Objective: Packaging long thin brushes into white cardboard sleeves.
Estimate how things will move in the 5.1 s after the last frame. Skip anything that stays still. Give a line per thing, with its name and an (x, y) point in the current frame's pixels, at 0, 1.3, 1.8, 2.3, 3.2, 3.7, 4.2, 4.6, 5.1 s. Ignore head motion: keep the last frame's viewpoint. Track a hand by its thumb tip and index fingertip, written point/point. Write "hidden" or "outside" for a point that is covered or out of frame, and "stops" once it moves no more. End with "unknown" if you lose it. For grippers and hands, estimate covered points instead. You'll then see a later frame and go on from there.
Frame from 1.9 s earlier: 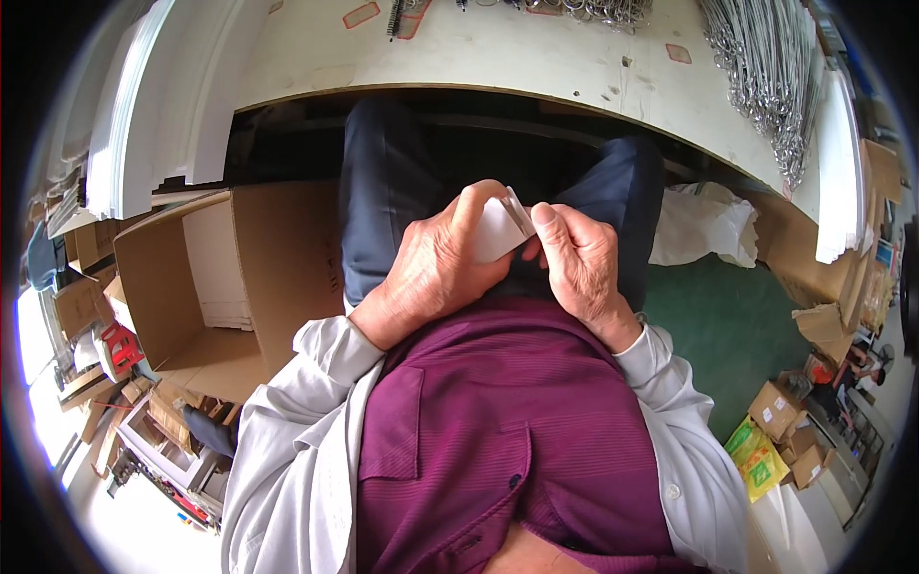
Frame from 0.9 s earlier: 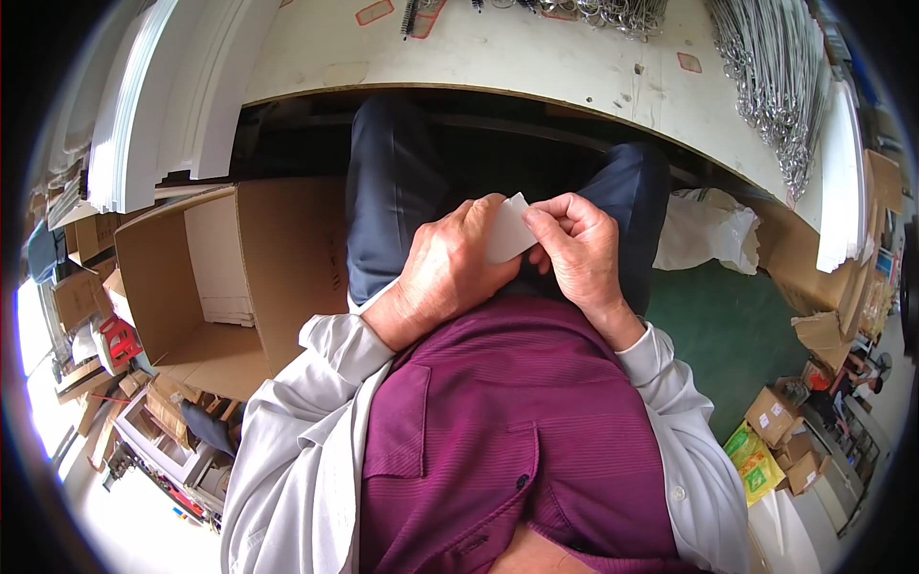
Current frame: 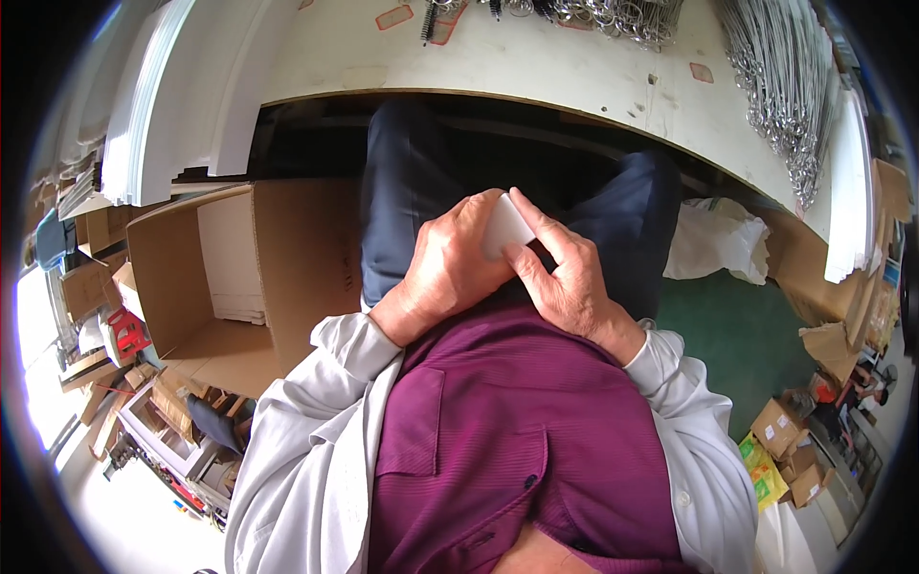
white cardboard sleeve: (501, 231) (165, 59) hidden hidden hidden hidden hidden hidden hidden
white cardboard sleeve: hidden hidden hidden hidden hidden (844, 192) (842, 192) (728, 66) (553, 183)
left hand: (515, 246)/(500, 193) (190, 61)/(171, 44) (370, 49)/(364, 33) (364, 42)/(362, 33) (360, 46)/(360, 38) (363, 46)/(363, 38) (359, 47)/(357, 39) (560, 183)/(590, 140) (581, 227)/(640, 157)
right hand: (508, 246)/(515, 189) (576, 97)/(577, 97) (796, 203)/(806, 199) (817, 243)/(835, 238) (820, 253)/(837, 253) (820, 262)/(841, 263) (830, 254)/(835, 253) (759, 260)/(776, 202) (632, 249)/(654, 189)

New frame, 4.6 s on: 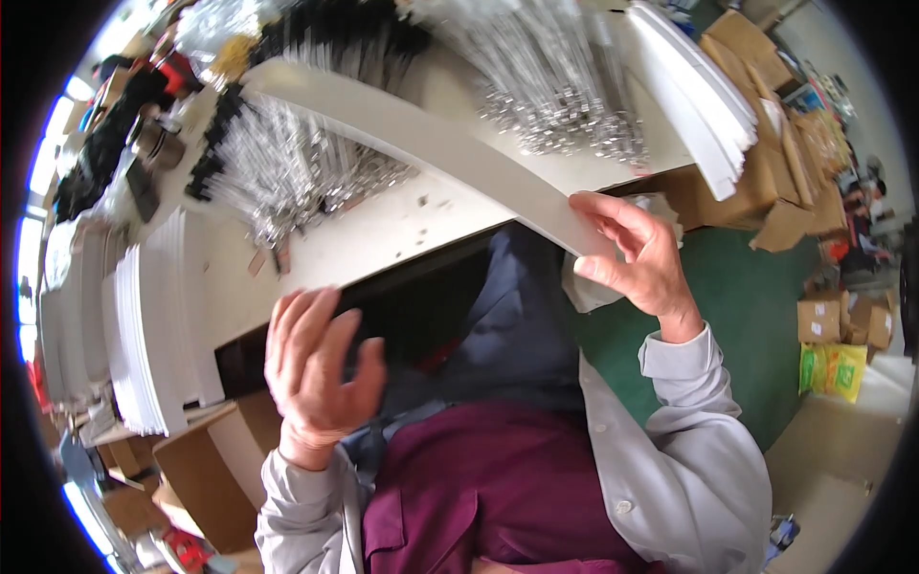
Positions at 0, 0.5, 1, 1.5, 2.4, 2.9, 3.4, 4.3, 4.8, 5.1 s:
white cardboard sleeve: (442, 146) (382, 332) (361, 333) (359, 347) (378, 352) (391, 345) (414, 325) (402, 286) (437, 375) (445, 391)
left hand: (367, 338)/(349, 311) (425, 346)/(423, 276) (412, 329)/(401, 275) (413, 340)/(403, 290) (430, 346)/(418, 302) (432, 352)/(416, 303) (412, 356)/(391, 303) (393, 321)/(372, 285) (442, 389)/(437, 387) (448, 402)/(440, 402)
right hand: (578, 265)/(576, 198) (478, 334)/(446, 290) (466, 307)/(466, 263) (449, 311)/(454, 300) (451, 335)/(428, 291) (449, 337)/(427, 293) (463, 331)/(429, 282) (445, 289)/(423, 242) (438, 367)/(469, 359) (432, 373)/(463, 378)

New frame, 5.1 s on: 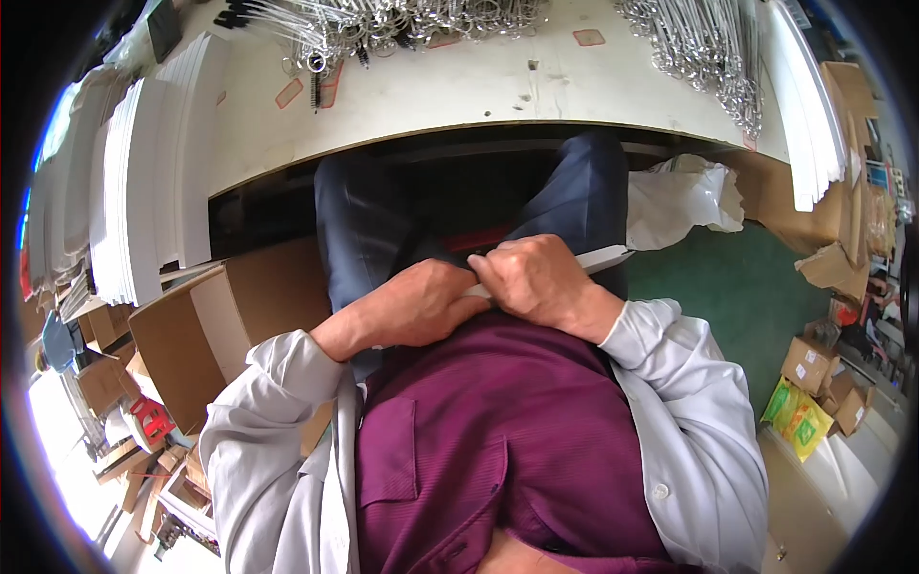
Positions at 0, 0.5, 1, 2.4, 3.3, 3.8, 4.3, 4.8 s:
white cardboard sleeve: (482, 290) (492, 277) (498, 274) (425, 244) (455, 259) (458, 255) stops
left hand: (485, 304)/(470, 301) (460, 289)/(432, 294) (419, 297)/(392, 300) (468, 262)/(443, 210) (480, 278)/(473, 217) (481, 262)/(473, 220) (482, 261)/(451, 196) (474, 256)/(450, 203)
right hand: (475, 266)/(505, 280) (485, 236)/(519, 249) (557, 201)/(586, 224) (531, 203)/(544, 187) (486, 260)/(491, 263) (485, 247)/(484, 219) (472, 243)/(471, 224) (475, 228)/(472, 216)

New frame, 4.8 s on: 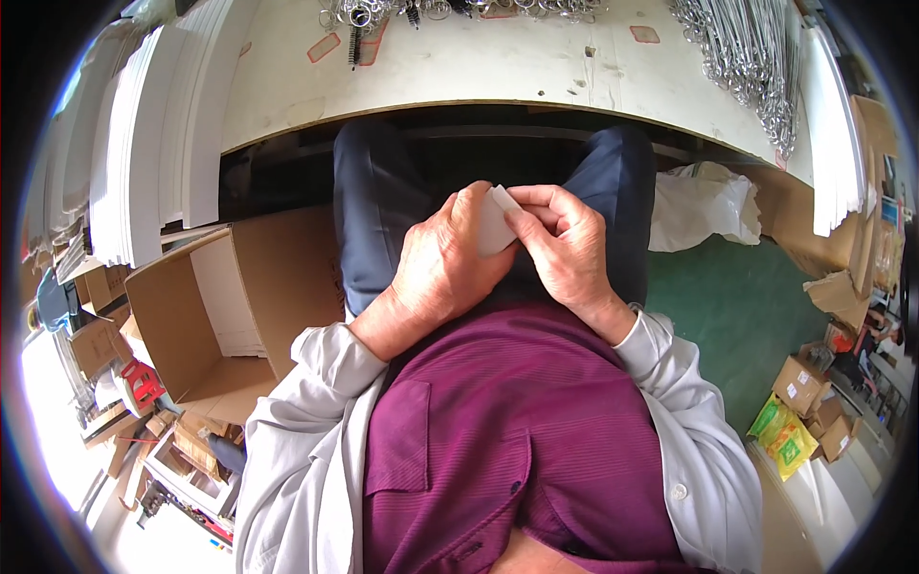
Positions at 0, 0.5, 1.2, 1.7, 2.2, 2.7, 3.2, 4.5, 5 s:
white cardboard sleeve: (488, 232) (488, 237) (486, 235) (475, 232) (473, 236) (451, 246) (453, 242) (465, 236) (466, 235)
left hand: (503, 238)/(484, 181) (500, 246)/(487, 201) (504, 247)/(486, 195) (500, 246)/(477, 189) (495, 246)/(474, 193) (472, 271)/(455, 211) (466, 263)/(456, 212) (477, 263)/(461, 208) unknown
right hand: (509, 210)/(506, 197) (511, 210)/(517, 211) (515, 208)/(519, 213) (484, 241)/(496, 176) (480, 238)/(485, 183) (536, 195)/(533, 163) (539, 195)/(549, 153) (539, 185)/(553, 145) (533, 184)/(547, 150)

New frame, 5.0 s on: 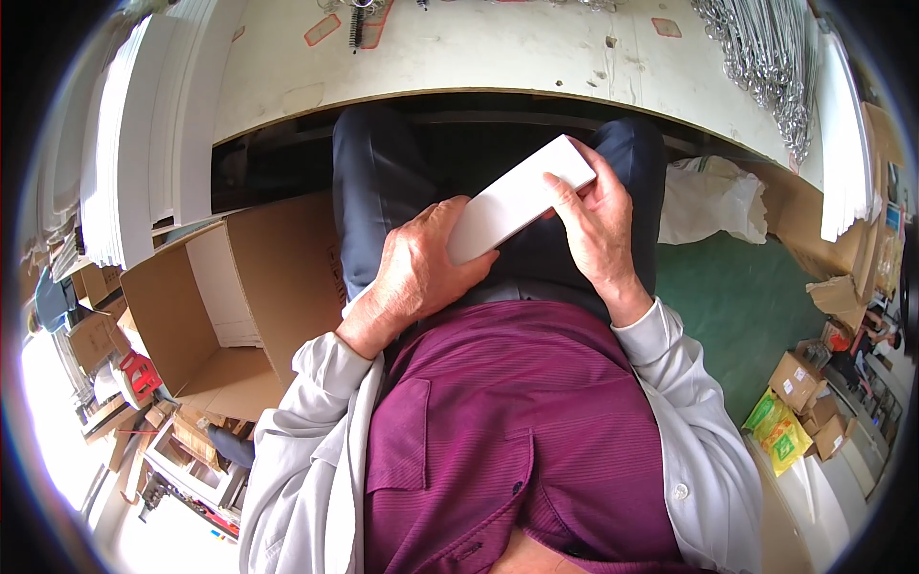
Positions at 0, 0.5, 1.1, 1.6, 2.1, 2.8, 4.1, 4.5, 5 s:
white cardboard sleeve: (474, 230) (479, 226) (472, 211) (260, 110) (281, 54) (259, 26) stops
right hand: (545, 177)/(559, 141) (551, 175)/(570, 135) (585, 161)/(594, 117) (628, 105)/(643, 73) (617, 53)/(622, 43) (609, 54)/(613, 48) outside outside (774, 22)/outside

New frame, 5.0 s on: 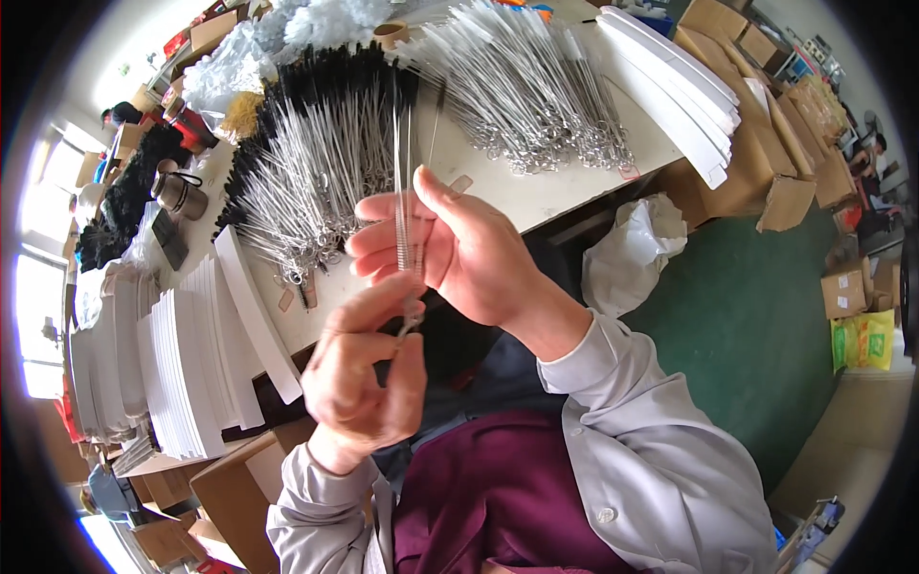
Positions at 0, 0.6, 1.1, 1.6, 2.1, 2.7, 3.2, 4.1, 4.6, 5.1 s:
white cardboard sleeve: (253, 316) (253, 316) (253, 316) (253, 316) (253, 316) (253, 316) (253, 316) (247, 321) (241, 318) (270, 327)
bunch of black-bristled wire brushes: (405, 201) (600, 136) (590, 135) (542, 93) (514, 159) (418, 300) (419, 317) (428, 345) (420, 377) (400, 360)
bunch of white-bristled wire brushes: hidden hidden (509, 101) (478, 36) (397, 184) (417, 314) (423, 319) (428, 345) (420, 377) (403, 360)
left hand: (410, 334)/(389, 344) (509, 201)/(501, 199) (527, 142)/(523, 138) (418, 32)/(426, 33) (212, 88)/(247, 86) (301, 242)/(305, 250) (315, 285)/(312, 283) (284, 355)/(284, 345) (277, 330)/(293, 311) (329, 332)/(347, 319)
right hand: (429, 170)/(360, 207) (592, 137)/(570, 139) (581, 142)/(562, 151) (533, 92)/(516, 99) (493, 116)/(473, 137) (448, 313)/(436, 335) (449, 332)/(436, 347) (461, 355)/(462, 371) (453, 383)/(459, 398) (434, 367)/(441, 388)

